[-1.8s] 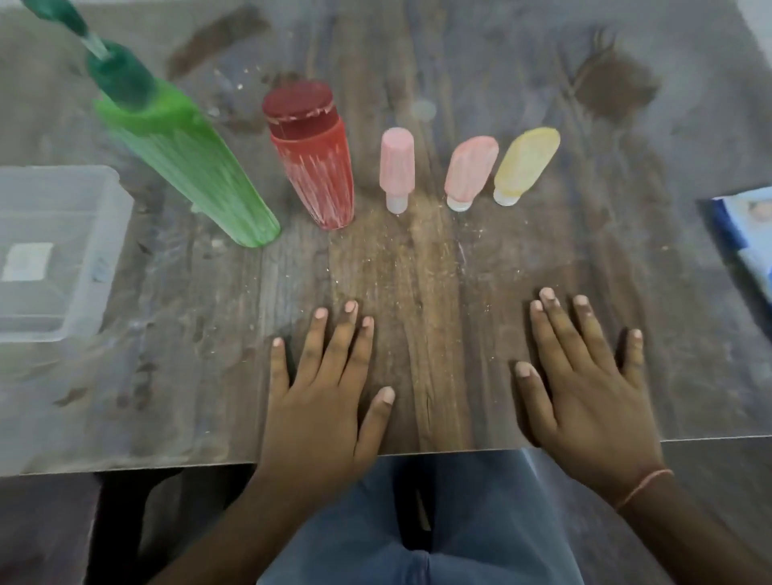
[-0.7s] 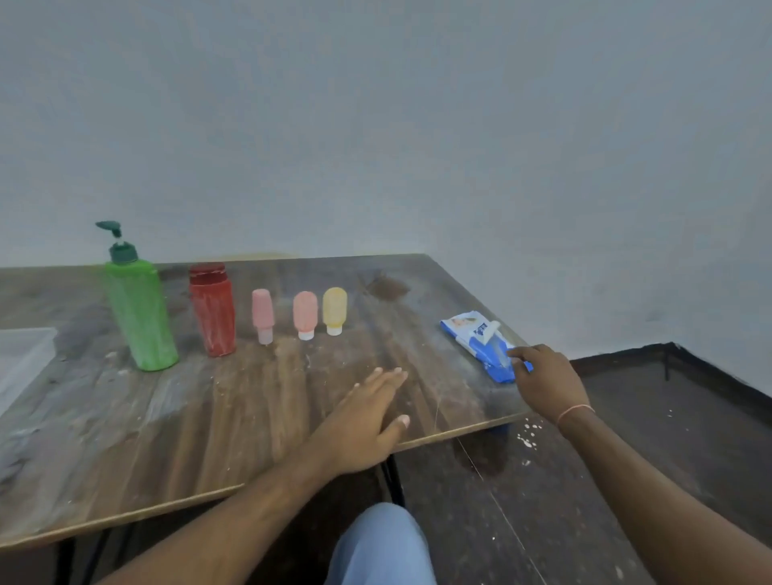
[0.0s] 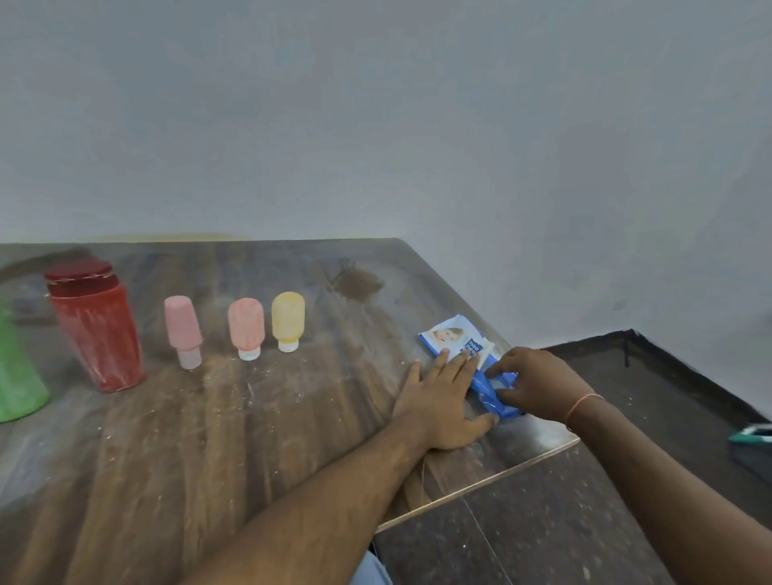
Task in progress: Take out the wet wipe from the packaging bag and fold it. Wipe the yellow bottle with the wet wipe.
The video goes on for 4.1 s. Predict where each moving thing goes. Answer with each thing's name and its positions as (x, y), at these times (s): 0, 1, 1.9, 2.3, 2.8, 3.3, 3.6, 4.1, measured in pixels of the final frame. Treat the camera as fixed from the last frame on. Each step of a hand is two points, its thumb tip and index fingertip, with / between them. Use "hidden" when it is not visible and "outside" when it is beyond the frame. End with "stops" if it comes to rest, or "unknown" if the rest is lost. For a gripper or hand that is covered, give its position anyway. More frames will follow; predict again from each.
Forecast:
white wet wipe: hidden (523, 374) (210, 508) (108, 482) (153, 495) (224, 448) (250, 422) (320, 398)
left hand: (495, 409)/(473, 351) (487, 402)/(465, 353) (230, 473)/(244, 455) (110, 464)/(126, 436) (154, 466)/(170, 433) (224, 435)/(232, 415) (246, 432)/(246, 387) (276, 322)/(284, 285)
right hand: (499, 392)/(487, 378) (538, 362)/(533, 369) (226, 398)/(240, 406) (101, 501)/(129, 447) (161, 472)/(153, 450) (255, 432)/(226, 434) (238, 427)/(264, 373) (318, 403)/(324, 373)

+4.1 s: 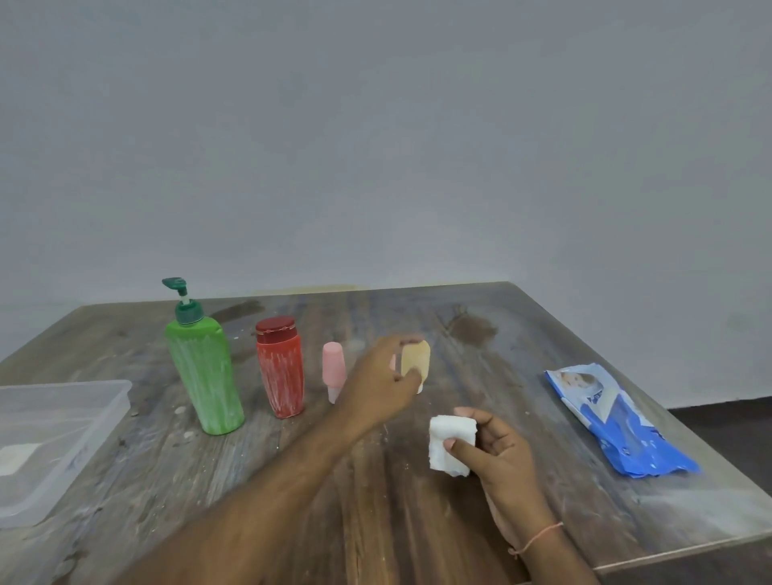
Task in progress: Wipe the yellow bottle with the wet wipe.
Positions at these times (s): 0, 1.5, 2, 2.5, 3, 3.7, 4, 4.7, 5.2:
white wet wipe: (451, 443) (382, 455) (366, 474) (370, 467) (370, 476) (355, 501) (357, 499) (358, 483) (357, 490)
small yellow bottle: (415, 363) (336, 435) (343, 437) (347, 439) (349, 440) (354, 436) (356, 434) stops
left hand: (414, 369)/(419, 336) (307, 394)/(351, 399) (313, 395)/(355, 405) (318, 398)/(359, 408) (321, 396)/(361, 406) (325, 394)/(363, 405) (328, 395)/(362, 406) (334, 397)/(368, 407) (332, 397)/(369, 407)
right hand: (449, 447)/(454, 419) (365, 458)/(375, 453) (358, 474)/(354, 451) (364, 466)/(360, 445) (358, 470)/(357, 450) (350, 486)/(342, 473) (353, 483)/(347, 464) (352, 471)/(351, 452) (350, 475)/(344, 460)

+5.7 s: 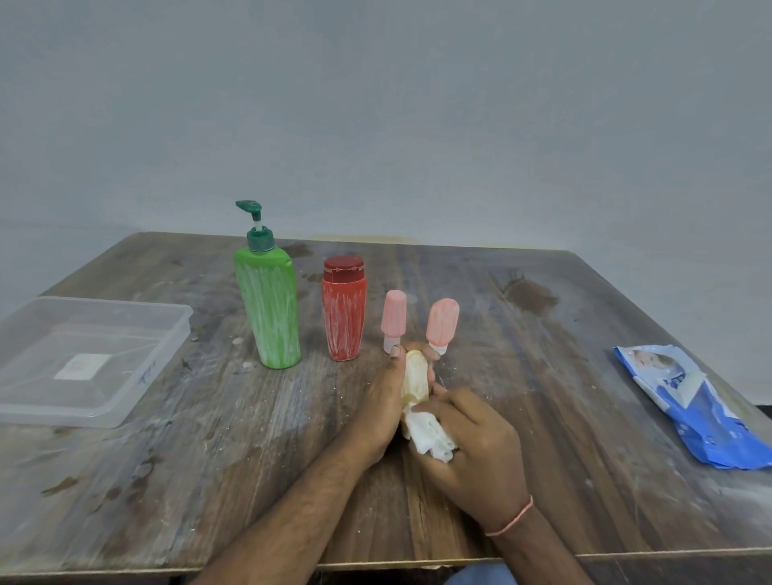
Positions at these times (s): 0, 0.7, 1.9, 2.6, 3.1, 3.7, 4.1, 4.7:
white wet wipe: (429, 435) (442, 415) (453, 407) (454, 405) (447, 413) (443, 413) (425, 424) (432, 413)
right hand: (418, 417)/(417, 407) (433, 408)/(430, 396) (439, 402)/(435, 393) (441, 398)/(439, 395) (434, 403)/(432, 398) (434, 398)/(431, 394) (413, 411)/(416, 394) (418, 399)/(422, 389)

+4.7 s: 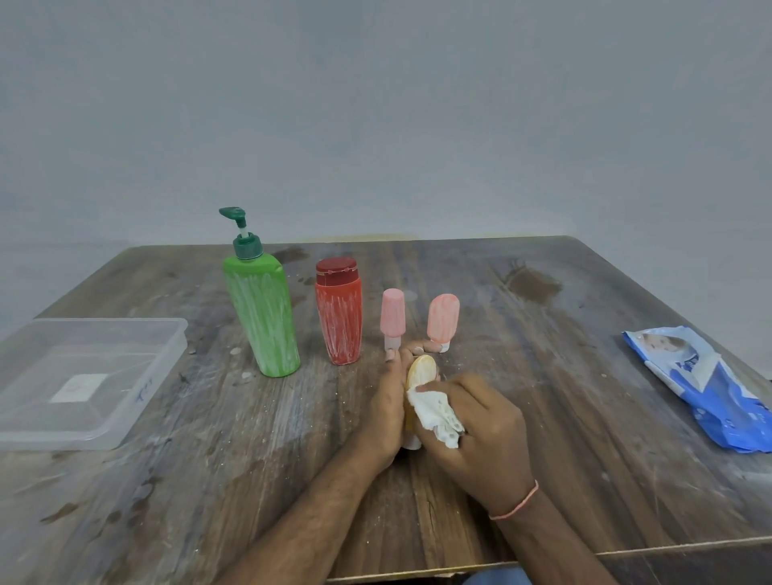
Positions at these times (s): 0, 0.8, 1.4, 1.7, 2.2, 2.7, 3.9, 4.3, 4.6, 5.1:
white wet wipe: (437, 415) (441, 404) (448, 404) (453, 403) (454, 399) (458, 395) (471, 391) stops
small yellow bottle: (417, 393) (417, 401) (418, 401) (416, 400) (416, 400) (419, 401) (422, 405) stops
left hand: (399, 347)/(439, 356) (399, 348)/(440, 353) (400, 343)/(440, 367) (397, 345)/(439, 368) (398, 336)/(446, 374) (413, 347)/(445, 377) (423, 348)/(449, 382) (421, 350)/(448, 379) (409, 354)/(448, 374) (417, 354)/(443, 379)
right hand: (421, 401)/(425, 391) (429, 392)/(433, 381) (436, 389)/(436, 378) (439, 393)/(436, 383) (443, 393)/(436, 383) (445, 392)/(437, 388) (455, 390)/(447, 385) (457, 385)/(448, 379) (446, 390)/(448, 373) (453, 381)/(450, 375)

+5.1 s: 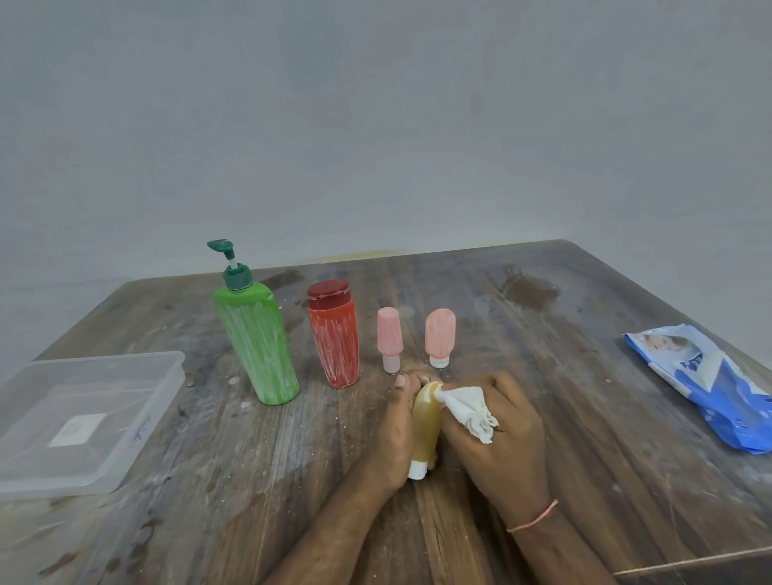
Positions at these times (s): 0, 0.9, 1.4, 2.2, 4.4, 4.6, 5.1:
white wet wipe: (468, 411) (449, 426) (436, 445) (454, 423) (490, 476) (482, 443) (480, 414)
small yellow bottle: (425, 428) (424, 429) (417, 415) (423, 435) (433, 438) (436, 443) (413, 403)
left hand: (412, 374)/(442, 396) (412, 373)/(443, 399) (404, 368)/(436, 393) (406, 374)/(449, 411) (422, 442)/(423, 376) (436, 456)/(423, 383) (430, 441)/(416, 402)
right hand: (452, 399)/(449, 392) (436, 407)/(435, 390) (429, 434)/(421, 402) (454, 406)/(443, 387) (466, 482)/(470, 442) (472, 441)/(460, 415) (457, 417)/(458, 397)

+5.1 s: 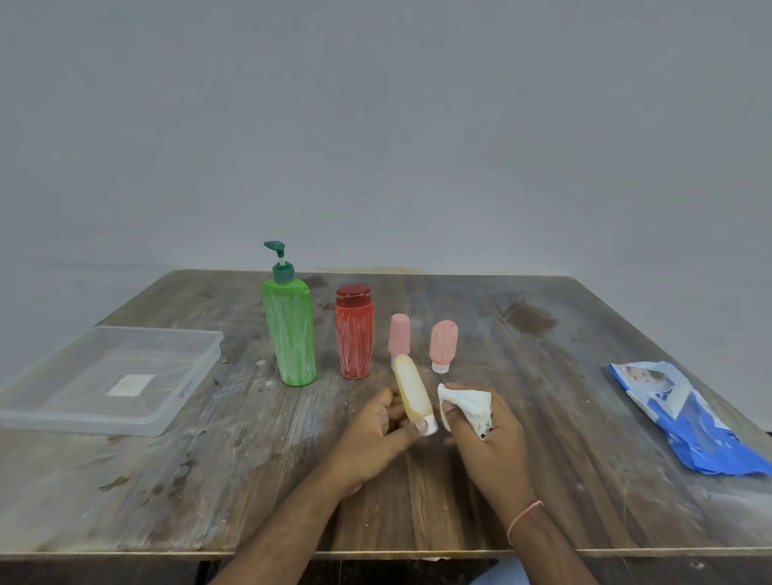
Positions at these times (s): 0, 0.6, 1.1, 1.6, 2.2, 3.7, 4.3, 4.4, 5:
white wet wipe: (468, 408) (446, 407) (443, 410) (446, 410) (443, 413) (427, 422) (441, 413) stops
left hand: (424, 426)/(416, 394) (417, 422)/(404, 381) (412, 423)/(407, 386) (410, 420)/(405, 384) (412, 422)/(407, 384) (410, 429)/(407, 374) (414, 425)/(404, 380) (413, 424)/(405, 381) (408, 421)/(405, 374)
right hand: (449, 409)/(451, 391) (425, 412)/(429, 399) (421, 411)/(427, 396) (424, 413)/(428, 401) (423, 414)/(427, 402) (414, 414)/(420, 406) (424, 414)/(431, 405) (421, 414)/(426, 406) (421, 415)/(423, 407)

